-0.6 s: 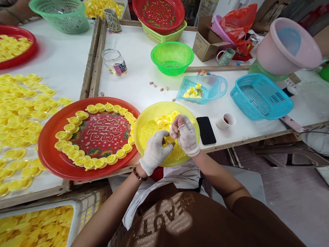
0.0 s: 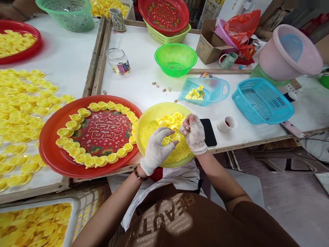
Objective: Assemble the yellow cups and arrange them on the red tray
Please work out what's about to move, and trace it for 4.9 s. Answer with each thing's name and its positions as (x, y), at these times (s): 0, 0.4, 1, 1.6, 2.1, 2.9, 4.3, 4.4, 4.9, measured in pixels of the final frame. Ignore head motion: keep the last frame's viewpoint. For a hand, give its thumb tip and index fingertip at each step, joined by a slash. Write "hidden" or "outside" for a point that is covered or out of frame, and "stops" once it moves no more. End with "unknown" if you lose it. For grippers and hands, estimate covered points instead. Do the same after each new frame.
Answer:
yellow lemon-slice cup: (174, 137) (153, 132) hidden hidden (123, 141) stops
yellow lemon-slice cup: hidden hidden hidden hidden hidden hidden (160, 120) (161, 121) (167, 133)
left hand: (175, 140)/(173, 134) (150, 138)/(151, 131) (122, 131)/(123, 131) (125, 115)/(126, 116) (161, 126)/(162, 126) (169, 136)/(169, 130) (161, 123)/(160, 119) (161, 124)/(162, 120) (168, 138)/(167, 133)
right hand: (191, 114)/(188, 122) (181, 123)/(180, 128) (161, 151)/(162, 146) (158, 154)/(162, 147) (161, 152)/(164, 151) (159, 159)/(159, 151) (183, 117)/(185, 126) (183, 116)/(184, 126) (180, 111)/(178, 122)

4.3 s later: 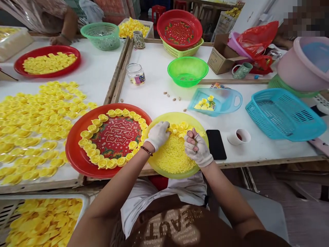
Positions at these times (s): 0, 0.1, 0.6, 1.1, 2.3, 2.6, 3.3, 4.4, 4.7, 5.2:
yellow lemon-slice cup: (169, 128) (170, 130) (174, 143) (176, 147) (154, 134) (135, 136) (138, 138) stops
left hand: (169, 131)/(170, 128) (170, 133)/(171, 128) (175, 147)/(175, 142) (175, 151)/(178, 147) (154, 138)/(153, 132) (134, 138)/(135, 132) (167, 128)/(171, 129) (173, 145)/(169, 139) stops
right hand: (192, 128)/(193, 137) (191, 127)/(192, 137) (189, 122)/(186, 132) (186, 124)/(182, 136) (178, 138)/(180, 140) (178, 138)/(180, 141) (166, 157)/(172, 159) (185, 114)/(184, 126) (174, 116)/(174, 126) (176, 117)/(175, 126)

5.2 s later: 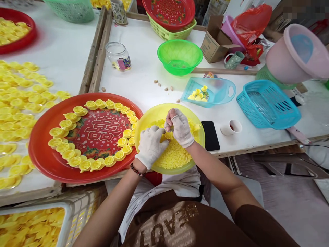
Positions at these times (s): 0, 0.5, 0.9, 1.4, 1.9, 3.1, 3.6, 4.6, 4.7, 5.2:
yellow lemon-slice cup: (168, 136) (169, 134) (156, 136) (166, 141) (120, 122) (127, 125) stops
left hand: (165, 139)/(164, 135) (169, 138)/(167, 133) (156, 140)/(153, 134) (166, 146)/(163, 141) (118, 126)/(119, 123) (170, 130)/(167, 139) (164, 133)/(162, 126) (169, 138)/(167, 135) stops
right hand: (172, 108)/(171, 119) (184, 109)/(180, 119) (171, 151)/(170, 152) (172, 137)/(168, 138) (169, 157)/(170, 152) (185, 110)/(181, 125) (181, 107)/(179, 121) (178, 107)/(175, 118) (177, 107)/(173, 118) (180, 107)/(176, 117)

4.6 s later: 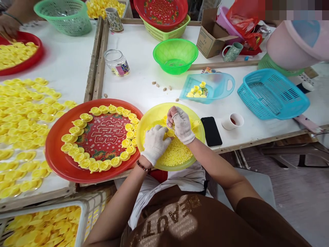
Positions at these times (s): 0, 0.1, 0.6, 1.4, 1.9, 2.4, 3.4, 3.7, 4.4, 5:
yellow lemon-slice cup: (170, 134) (169, 134) (170, 134) (166, 130) (121, 121) (125, 120) stops
yellow lemon-slice cup: hidden hidden hidden hidden hidden hidden (167, 129) (168, 132) (171, 134) (171, 135)
left hand: (169, 137)/(167, 134) (169, 137)/(167, 134) (170, 137)/(168, 132) (168, 133)/(165, 126) (120, 125)/(121, 118) (172, 120)/(176, 119) (164, 132)/(166, 128) (168, 136)/(165, 129) (170, 137)/(168, 132) (171, 137)/(170, 133)
right hand: (173, 106)/(171, 117) (172, 106)/(170, 117) (175, 105)/(173, 116) (177, 127)/(177, 132) (171, 136)/(172, 139) (161, 155)/(165, 152) (186, 108)/(183, 121) (173, 101)/(173, 115) (181, 102)/(178, 114) (180, 103)/(176, 116)

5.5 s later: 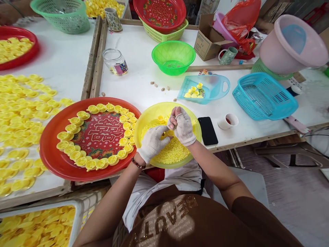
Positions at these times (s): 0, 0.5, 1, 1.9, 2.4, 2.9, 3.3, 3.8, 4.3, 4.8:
yellow lemon-slice cup: (169, 133) (113, 115) (114, 114) stops
yellow lemon-slice cup: hidden hidden hidden (168, 135) (168, 136) (165, 135) (108, 118) (109, 114) stops
left hand: (170, 136)/(169, 131) (118, 119)/(114, 113) (116, 113)/(116, 106) (168, 139)/(166, 135) (168, 139)/(167, 135) (168, 137)/(165, 132) (112, 120)/(107, 115) (115, 120)/(110, 110) (141, 112)/(142, 109) (168, 133)/(168, 127)
right hand: (178, 104)/(175, 115) (175, 128)/(176, 133) (158, 153)/(163, 148) (179, 106)/(175, 119) (178, 107)/(176, 119) (168, 130)/(170, 132) (171, 131)/(171, 133) (168, 131)/(168, 133) (158, 151)/(162, 147) (184, 108)/(181, 119)

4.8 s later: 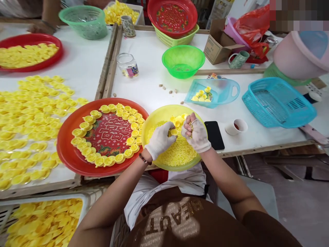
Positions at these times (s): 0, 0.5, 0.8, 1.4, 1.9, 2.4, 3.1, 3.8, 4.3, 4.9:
yellow lemon-slice cup: (174, 132) (177, 137) (177, 136) (121, 148) stops
yellow lemon-slice cup: hidden hidden hidden hidden (174, 124) (178, 134) (179, 136) (174, 136) (109, 144) (111, 154)
left hand: (175, 136)/(175, 129) (179, 141)/(178, 135) (179, 140)/(178, 134) (120, 151)/(120, 145) (171, 127)/(174, 122) (178, 139)/(177, 134) (179, 140)/(179, 134) (175, 140)/(173, 135) (110, 146)/(112, 141) (166, 126)/(171, 125)
right hand: (192, 111)/(188, 122) (190, 110)/(184, 121) (196, 108)/(190, 120) (174, 137)/(175, 140) (163, 152)/(169, 154) (194, 105)/(189, 119) (196, 106)/(189, 120) (175, 127)/(175, 134) (174, 134)/(177, 139) (164, 151)/(168, 152)

